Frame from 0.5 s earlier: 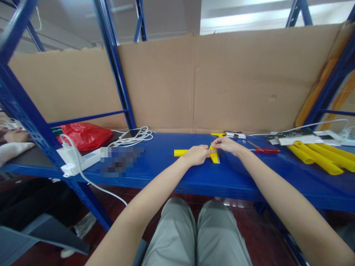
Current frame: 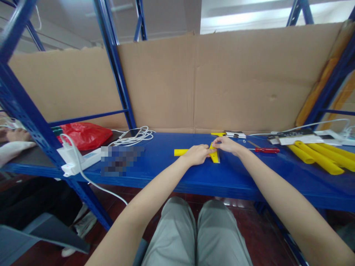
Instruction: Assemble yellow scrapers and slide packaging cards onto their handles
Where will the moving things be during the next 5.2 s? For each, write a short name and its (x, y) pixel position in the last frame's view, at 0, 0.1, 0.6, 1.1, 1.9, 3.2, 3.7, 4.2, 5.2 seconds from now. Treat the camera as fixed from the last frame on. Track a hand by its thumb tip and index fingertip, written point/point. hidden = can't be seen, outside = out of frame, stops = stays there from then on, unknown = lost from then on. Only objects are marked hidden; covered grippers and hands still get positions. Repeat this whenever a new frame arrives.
yellow T-shaped scraper: (197, 151) (197, 151) (197, 151) (190, 149) (191, 149) (193, 149) (193, 148) (189, 134) hidden
left hand: (209, 154)/(216, 151) (208, 154)/(216, 151) (208, 153)/(215, 148) (202, 147)/(206, 141) (201, 147)/(205, 137) (202, 147)/(209, 141) (202, 146)/(208, 139) (194, 127)/(196, 123) unknown
right hand: (214, 145)/(213, 147) (214, 145)/(212, 147) (212, 143)/(210, 143) (209, 147)/(206, 145) (209, 147)/(209, 146) (246, 144)/(244, 143) (248, 145)/(248, 143) unknown

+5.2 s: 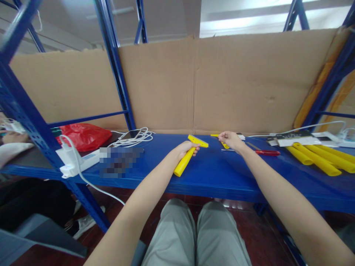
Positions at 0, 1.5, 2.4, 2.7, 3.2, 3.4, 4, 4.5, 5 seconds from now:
red-handled screwdriver: (257, 152) (257, 152) (257, 152) (257, 152) (257, 152) (257, 152) (256, 152) (248, 152) (237, 151)
right hand: (218, 138)/(218, 139) (204, 143)/(204, 144) (204, 144)/(204, 139) (204, 144)/(204, 140) (223, 137)/(221, 135) (232, 132)/(228, 134) (263, 151)/(261, 152) (249, 148)/(247, 150) (244, 151)/(239, 152)

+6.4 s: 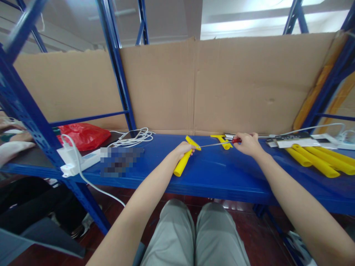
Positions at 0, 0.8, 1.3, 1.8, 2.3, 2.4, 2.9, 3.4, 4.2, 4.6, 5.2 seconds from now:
red-handled screwdriver: (231, 142) (232, 142) (232, 141) (231, 141) (229, 140) (229, 140) (229, 140) (229, 141) (221, 145) stops
left hand: (195, 149)/(197, 149) (196, 148)/(196, 148) (195, 148)/(196, 147) (196, 149)/(196, 148) (195, 149)/(194, 149) (195, 149)/(194, 149) (195, 149)/(194, 149) (195, 148)/(194, 149) (188, 147)/(189, 148) stops
right hand: (235, 142)/(234, 142) (235, 142)/(234, 141) (235, 142)/(234, 141) (234, 141)/(233, 141) (233, 140)/(231, 140) (233, 141)/(231, 140) (234, 140)/(232, 140) (233, 140)/(232, 140) (224, 145)/(221, 145) (225, 147)/(225, 146) (223, 148)/(224, 146)

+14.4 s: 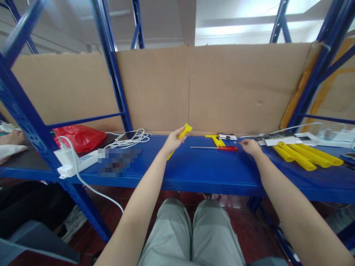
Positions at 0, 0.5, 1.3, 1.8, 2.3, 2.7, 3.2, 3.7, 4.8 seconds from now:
yellow T-shaped scraper: (179, 139) (183, 151) (182, 151) (184, 151) (186, 151) stops
left hand: (186, 139)/(186, 127) (188, 151)/(194, 145) (188, 150)/(195, 145) (189, 151)/(196, 146) (192, 151)/(200, 146) (193, 153)/(202, 148) (194, 153)/(202, 148) stops
right hand: (241, 144)/(238, 143) (240, 146)/(236, 144) (238, 147)/(233, 144) (237, 147)/(238, 148) (208, 143)/(209, 146) (202, 149)/(203, 152) (202, 150)/(203, 152) (203, 151)/(203, 153) (202, 151)/(199, 153)

